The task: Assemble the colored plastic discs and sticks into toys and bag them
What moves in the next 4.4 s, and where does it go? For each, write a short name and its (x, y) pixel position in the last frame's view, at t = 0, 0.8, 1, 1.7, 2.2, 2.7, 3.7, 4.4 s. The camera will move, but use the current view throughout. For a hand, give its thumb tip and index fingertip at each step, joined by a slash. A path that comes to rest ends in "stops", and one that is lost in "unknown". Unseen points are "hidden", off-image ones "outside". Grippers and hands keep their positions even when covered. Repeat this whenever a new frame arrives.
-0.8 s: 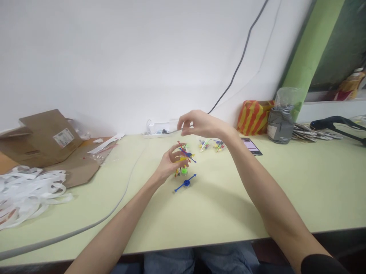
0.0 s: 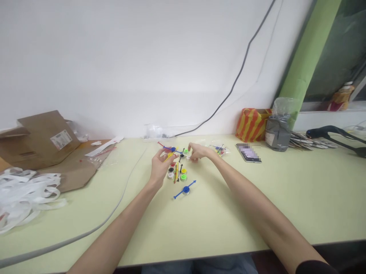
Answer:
clear plastic toy bag: (169, 153) (179, 156) (181, 158) (168, 154) (177, 157) (182, 161) (176, 157) (182, 162)
blue disc-and-stick toy: (173, 149) (183, 157) (185, 158) (172, 152) (180, 158) (185, 162) (180, 159) (186, 165)
white disc-and-stick toy: (188, 155) (186, 123) (183, 131) (169, 147) (178, 154) (183, 157) (178, 154) hidden
green disc-and-stick toy: (186, 151) (186, 151) (186, 151) (186, 151) (195, 128) (180, 146) (172, 154) (179, 158)
black disc-and-stick toy: (182, 155) (182, 155) (182, 155) (182, 155) hidden hidden (190, 127) (183, 147)
left hand: (178, 155)/(172, 150) (186, 162)/(182, 155) (189, 163)/(184, 156) (177, 154)/(170, 146) (186, 161)/(180, 153) (191, 166)/(186, 154) (187, 163)/(180, 151) (193, 169)/(187, 150)
right hand: (190, 161)/(188, 152) (193, 117)/(189, 119) (187, 125)/(184, 130) (194, 148)/(185, 143) (205, 123)/(200, 122) (181, 132)/(179, 133) (197, 128)/(193, 127) (187, 132)/(183, 135)

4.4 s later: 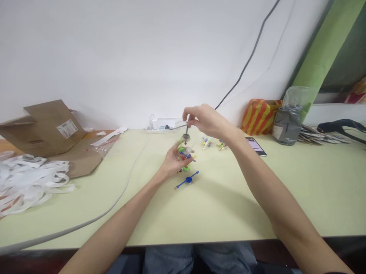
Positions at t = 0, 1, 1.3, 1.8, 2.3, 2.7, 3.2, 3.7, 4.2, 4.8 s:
clear plastic toy bag: (184, 152) (190, 148) (199, 150) (213, 159) (210, 169) (212, 172) (214, 170) (214, 176) (217, 182) (213, 184)
blue disc-and-stick toy: (188, 155) (194, 151) (204, 160) (217, 166) (217, 175) (220, 177) (223, 176) (221, 182) (224, 187) (222, 190)
white disc-and-stick toy: hidden (191, 146) (202, 153) (215, 160) (213, 170) (214, 172) hidden hidden hidden hidden
green disc-and-stick toy: (181, 148) (185, 143) (195, 152) (210, 161) (206, 168) (208, 172) (211, 173) (209, 179) (211, 184) (206, 186)
black disc-and-stick toy: (186, 136) (190, 142) (199, 150) (212, 158) (209, 170) (210, 173) (213, 170) (212, 173) (214, 178) (211, 179)
left hand: (196, 160)/(190, 141) (199, 158)/(195, 151) (203, 161)/(203, 154) (208, 151)/(207, 150) (199, 150)/(200, 152) (200, 152)/(201, 151) (200, 152)/(201, 143) (205, 156)/(207, 160) (209, 161)/(210, 159) (208, 161)/(206, 166)
right hand: (191, 122)/(186, 125) (189, 122)/(192, 102) (208, 144)/(207, 138) (219, 148)/(220, 151) (217, 146)/(216, 148) (216, 151)/(213, 151) (219, 147)/(219, 151) (218, 147)/(212, 147) (211, 157)/(210, 153) (210, 159)/(210, 154)

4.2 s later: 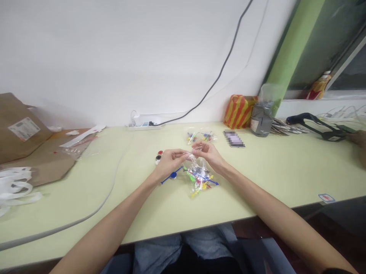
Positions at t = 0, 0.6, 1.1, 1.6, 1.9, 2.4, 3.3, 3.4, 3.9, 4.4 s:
clear plastic toy bag: (199, 176) (196, 178) (202, 173) (206, 144) (199, 136) (175, 140) (178, 139) stops
blue disc-and-stick toy: (205, 180) (203, 182) (209, 177) (210, 149) (199, 136) (176, 139) (179, 139) stops
green disc-and-stick toy: (192, 178) (188, 180) (196, 176) (203, 151) (193, 131) (171, 136) (175, 137) stops
black disc-and-stick toy: (198, 172) (195, 174) (201, 171) (209, 148) hidden hidden hidden hidden hidden hidden
left hand: (191, 156)/(193, 155) (191, 157)/(190, 162) (191, 155)/(191, 159) (212, 160)/(204, 146) (195, 134)/(189, 135) (175, 140)/(169, 141) (151, 149)/(158, 143) (153, 151)/(162, 146) (156, 153)/(163, 153) (169, 160)/(172, 161)
right hand: (193, 153)/(193, 149) (192, 155)/(193, 150) (197, 151)/(201, 146) (219, 131)/(222, 132) (220, 131)/(226, 123) (210, 139)/(214, 129) (187, 156)/(181, 148) (183, 154)/(175, 149) (177, 155)/(165, 154) (172, 155)/(170, 157)

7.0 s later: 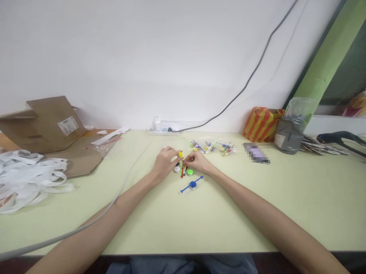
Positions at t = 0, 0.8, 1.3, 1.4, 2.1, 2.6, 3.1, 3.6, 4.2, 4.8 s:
yellow plastic disc: (181, 154) (179, 153) (180, 155) (180, 155) (175, 151) (180, 155) (183, 158) (186, 160) (185, 160) (202, 155)
yellow plastic stick: (183, 167) (189, 156) (191, 155) (191, 155) (188, 155) (188, 159) (186, 164) (185, 164) (185, 161) (202, 155)
left hand: (182, 157)/(184, 155) (181, 157)/(182, 154) (182, 159)/(183, 156) (182, 160)/(183, 157) (181, 154)/(181, 152) (184, 159)/(186, 157) (185, 163)/(189, 154) (188, 164)/(193, 159) (188, 162)/(192, 157) (180, 159)/(184, 143)
right hand: (184, 164)/(184, 165) (190, 153)/(188, 155) (197, 150)/(193, 152) (195, 150)/(192, 153) (193, 156)/(191, 159) (191, 156)/(191, 159) (191, 159)/(193, 164) (191, 159)/(191, 162) (193, 158)/(190, 160) (204, 153)/(203, 156)

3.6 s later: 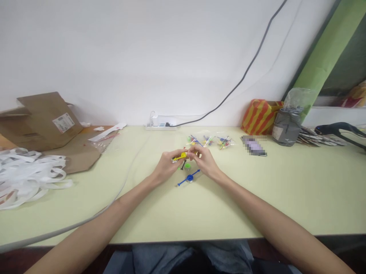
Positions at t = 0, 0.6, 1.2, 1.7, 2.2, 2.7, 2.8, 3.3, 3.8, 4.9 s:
blue disc-and-stick toy: (189, 178) (189, 178) (189, 178) (189, 178) (200, 168) (206, 163) stops
yellow plastic disc: (184, 155) (183, 154) (200, 149) (203, 151) hidden hidden hidden hidden hidden hidden
yellow plastic stick: (181, 158) (182, 155) (199, 149) (202, 151) hidden hidden hidden hidden hidden hidden
red plastic disc: (176, 154) (176, 154) (176, 154) (176, 154) (176, 154) (174, 152) (174, 153) (167, 147) (173, 143) (191, 152)
red plastic stick: (182, 153) (182, 153) (182, 153) (182, 153) (182, 153) (182, 153) (182, 153) (179, 154) (185, 136) (195, 152)
left hand: (185, 158)/(190, 153) (185, 156)/(189, 151) (177, 153)/(181, 137) (176, 153)/(183, 150) (173, 152)/(181, 151) (174, 154)/(178, 154) (174, 155)/(178, 154) (170, 150)/(170, 147) (178, 146)/(176, 146) (195, 155)/(193, 155)
right hand: (188, 153)/(188, 156) (190, 152)/(187, 154) (201, 147)/(200, 150) (206, 148)/(205, 150) (198, 170)/(199, 170) (195, 155)/(191, 156) (190, 151)/(186, 153) (181, 153)/(178, 155) (189, 139)/(187, 140) (198, 152)/(194, 154)

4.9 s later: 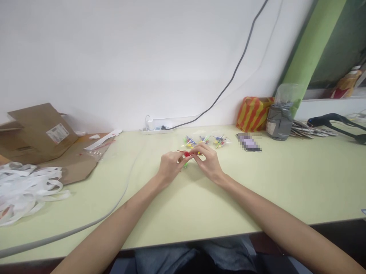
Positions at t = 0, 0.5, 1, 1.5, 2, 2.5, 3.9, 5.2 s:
red plastic disc: (186, 154) (185, 154) (187, 155) (186, 155) (189, 158) (195, 167) hidden hidden
red plastic stick: (190, 154) (183, 152) (184, 152) (184, 152) (188, 155) (191, 167) (212, 164) (212, 164)
white plastic disc: (172, 166) (172, 166) (172, 166) (172, 166) (172, 166) (172, 166) (171, 166) (183, 152)
white plastic stick: (181, 160) (181, 160) (181, 160) (181, 160) (181, 160) (181, 160) (181, 159) (185, 149)
left hand: (191, 157)/(189, 157) (191, 156)/(189, 158) (193, 156)/(194, 162) (192, 155)/(191, 160) (191, 160)/(189, 158) (174, 147)/(179, 146) (173, 168)/(174, 167) (188, 156)/(191, 153)
right hand: (193, 153)/(190, 155) (194, 153)/(187, 154) (192, 157)/(188, 155) (192, 155)/(187, 154) (192, 156)/(193, 158) (194, 170)/(194, 170) (184, 160)/(181, 162) (187, 151)/(185, 153)

